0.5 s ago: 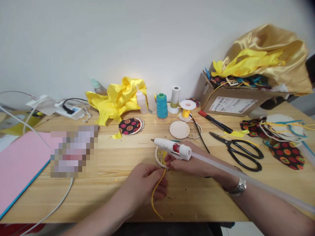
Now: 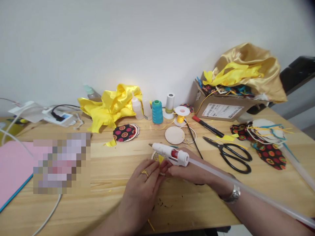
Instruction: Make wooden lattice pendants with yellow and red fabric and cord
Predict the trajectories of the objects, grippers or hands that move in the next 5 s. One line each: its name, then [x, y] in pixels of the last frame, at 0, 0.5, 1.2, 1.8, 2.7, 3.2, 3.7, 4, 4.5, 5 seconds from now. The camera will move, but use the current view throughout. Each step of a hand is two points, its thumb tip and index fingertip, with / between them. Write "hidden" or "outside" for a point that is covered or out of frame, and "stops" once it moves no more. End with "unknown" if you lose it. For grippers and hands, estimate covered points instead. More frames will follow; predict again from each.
white hot glue gun: [172, 155] [190, 148] [213, 140] [217, 141] stops
left hand: [161, 174]/[166, 168] [161, 174]/[164, 168] [161, 174]/[164, 169] [158, 173]/[162, 167] [160, 173]/[159, 153] stops

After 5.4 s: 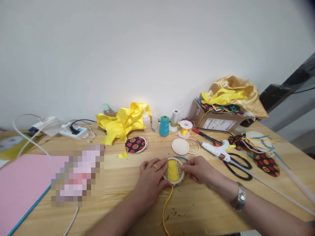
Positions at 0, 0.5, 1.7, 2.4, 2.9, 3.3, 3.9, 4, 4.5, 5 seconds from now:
wooden lattice pendant with yellow fabric and cord: [173, 170] [172, 169] [171, 155] [168, 153] [169, 156] stops
left hand: [168, 179]/[172, 163] [170, 181]/[171, 163] [172, 155]/[173, 146] [168, 153]/[166, 141] [172, 162]/[168, 149] [172, 160]/[170, 147] [170, 156]/[169, 144] [170, 156]/[169, 144] [171, 158]/[166, 143] [171, 158]/[166, 142]
right hand: [178, 166]/[187, 174] [178, 165]/[182, 171] [177, 151]/[179, 153] [173, 150]/[173, 151] [173, 153]/[174, 154] stops

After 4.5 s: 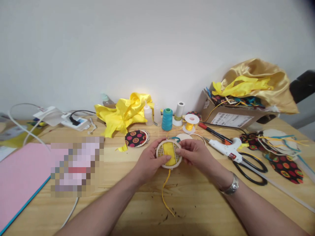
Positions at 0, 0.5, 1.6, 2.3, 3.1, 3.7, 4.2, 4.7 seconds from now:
wooden lattice pendant with yellow fabric and cord: [169, 153] [169, 155] [164, 147] [162, 145] [156, 140] [158, 142] [163, 145] [168, 153]
left hand: [172, 157]/[167, 139] [172, 157]/[167, 137] [166, 148]/[164, 136] [164, 146]/[160, 133] [157, 141]/[153, 129] [158, 143]/[156, 132] [164, 146]/[162, 134] [171, 153]/[170, 140]
right hand: [174, 150]/[177, 151] [174, 150]/[176, 152] [174, 145]/[174, 154] [164, 161]/[167, 170] [181, 160]/[176, 154] [178, 151]/[172, 151] [177, 143]/[177, 142] [173, 148]/[176, 143]

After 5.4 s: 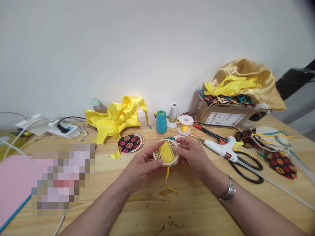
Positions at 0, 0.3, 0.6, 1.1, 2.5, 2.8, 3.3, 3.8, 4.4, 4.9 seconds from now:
wooden lattice pendant with yellow fabric and cord: [166, 153] [166, 153] [166, 154] [165, 152] [161, 149] [162, 149] [160, 149] [159, 146] stops
left hand: [164, 159]/[165, 142] [165, 163]/[166, 149] [167, 168]/[167, 151] [162, 155]/[165, 147] [159, 152]/[160, 145] [160, 152]/[161, 144] [161, 154]/[161, 143] [161, 153]/[161, 142] [158, 150]/[159, 141] [157, 150]/[159, 141]
right hand: [172, 146]/[176, 142] [171, 147]/[176, 143] [171, 148]/[175, 143] [169, 146]/[174, 142] [173, 166]/[171, 163] [176, 155]/[174, 151] [173, 158]/[170, 166] [172, 164]/[169, 168] [172, 168]/[173, 174] [174, 166]/[174, 173]

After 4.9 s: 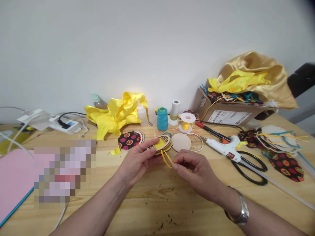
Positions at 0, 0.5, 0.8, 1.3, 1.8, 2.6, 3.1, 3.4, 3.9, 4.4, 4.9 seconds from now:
wooden lattice pendant with yellow fabric and cord: [160, 144] [160, 144] [161, 144] [162, 145] [164, 148] [166, 150] stops
left hand: [157, 148]/[159, 139] [157, 147]/[159, 139] [158, 148]/[160, 140] [159, 148]/[161, 140] [162, 151]/[164, 143] [165, 155]/[165, 146] [166, 156]/[167, 146] [165, 156]/[166, 146] [166, 159]/[166, 146] stops
right hand: [174, 165]/[174, 172] [174, 164]/[174, 170] [174, 165]/[173, 171] [173, 165]/[175, 172] [174, 155]/[176, 161] [174, 155]/[177, 162] [175, 157]/[177, 162] [176, 153]/[179, 161] [176, 156]/[176, 163] [176, 157]/[177, 162] [173, 159]/[176, 164]

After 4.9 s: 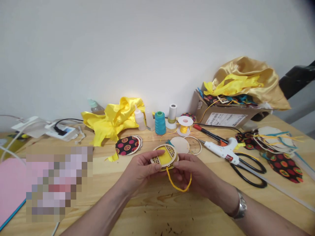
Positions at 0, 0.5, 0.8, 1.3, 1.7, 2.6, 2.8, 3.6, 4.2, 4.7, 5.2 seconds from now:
right hand: [171, 165]/[174, 169] [172, 167]/[175, 169] [173, 167]/[175, 168] [173, 168]/[176, 168] [171, 166]/[174, 171] [170, 168]/[172, 171] [170, 168]/[172, 172] [170, 168]/[173, 173] [169, 167]/[172, 172] [175, 155]/[177, 163] [178, 165]/[169, 166]

